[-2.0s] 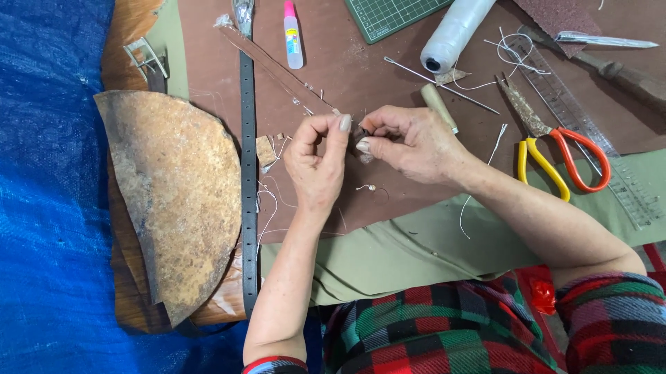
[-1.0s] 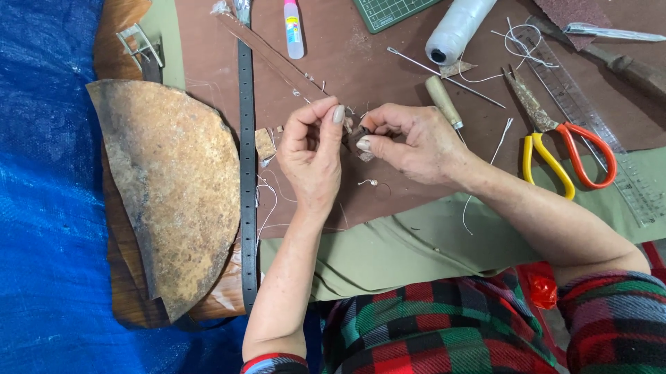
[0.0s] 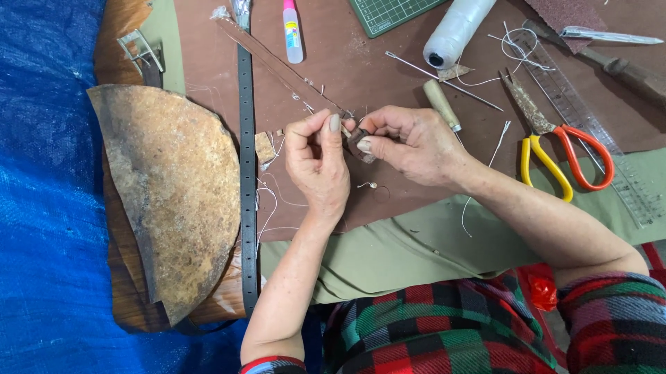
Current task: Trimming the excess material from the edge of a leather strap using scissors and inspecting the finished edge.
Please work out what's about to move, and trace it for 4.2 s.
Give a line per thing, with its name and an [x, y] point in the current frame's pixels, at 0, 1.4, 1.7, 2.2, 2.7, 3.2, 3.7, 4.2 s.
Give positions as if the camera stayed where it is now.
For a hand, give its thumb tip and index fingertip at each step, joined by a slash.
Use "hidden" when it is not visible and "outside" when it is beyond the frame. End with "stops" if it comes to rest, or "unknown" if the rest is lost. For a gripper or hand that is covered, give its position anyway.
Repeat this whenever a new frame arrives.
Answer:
long brown leather strap: [290, 79] [298, 80] [297, 78] [316, 87] [318, 88] [320, 88] [317, 98] [293, 121]
left hand: [333, 120]/[326, 113] [366, 127]/[362, 110] [368, 126]/[369, 116] [392, 138]/[392, 128] [393, 138]/[393, 128] [390, 137]/[393, 131] [409, 161]/[408, 154] [386, 167]/[386, 138]
right hand: [363, 145]/[357, 134] [375, 125]/[374, 111] [381, 110]/[377, 107] [392, 107]/[386, 110] [394, 105]/[386, 112] [400, 106]/[389, 107] [415, 155]/[413, 148] [428, 151]/[428, 139]

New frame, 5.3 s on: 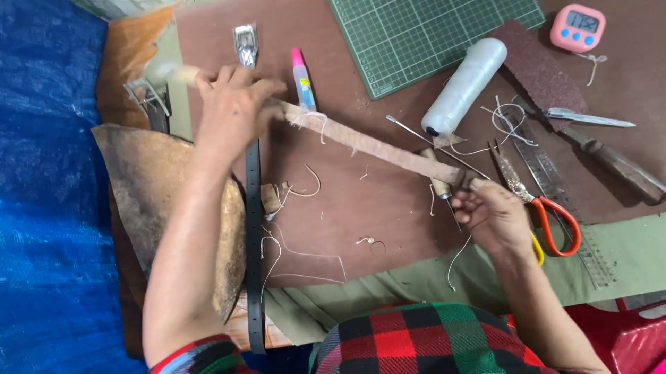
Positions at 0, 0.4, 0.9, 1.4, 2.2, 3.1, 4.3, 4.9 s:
long brown leather strap: [341, 133] [348, 137] [346, 138] [341, 136] [322, 135] [296, 153] [295, 159] [299, 162]
left hand: [283, 114]/[282, 87] [323, 131]/[324, 111] [300, 105]/[303, 104] [355, 163]/[345, 160] [372, 230]/[374, 222] [384, 215]/[382, 217] [383, 235]/[379, 230] [386, 236]/[381, 235]
right hand: [472, 187]/[467, 184] [471, 187]/[469, 187] [470, 187]/[466, 188] [470, 187]/[468, 187] [437, 192]/[439, 188] [412, 224]/[408, 213] [399, 239]/[396, 225] [396, 236]/[396, 226]

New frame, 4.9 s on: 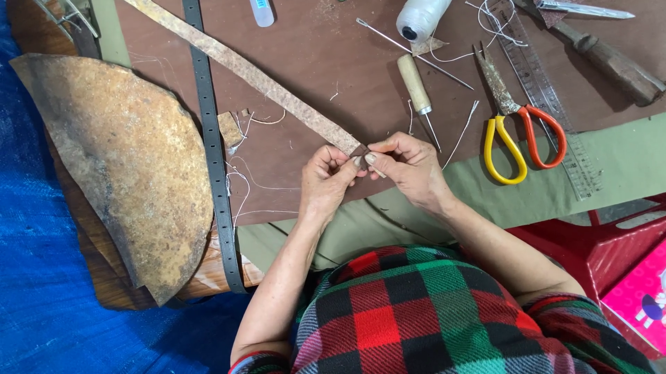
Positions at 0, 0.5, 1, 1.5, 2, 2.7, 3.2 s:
left hand: [360, 160]/[354, 159] [362, 159]/[353, 161] [364, 156]/[359, 164] [359, 148]/[359, 160] [348, 150]/[342, 165] [353, 160]/[350, 170] [350, 167]/[348, 170]
right hand: [369, 156]/[370, 145] [372, 154]/[368, 147] [371, 155]/[370, 151] [394, 160]/[389, 163] [505, 162]/[511, 134] [365, 161]/[362, 157] [360, 161]/[358, 166]

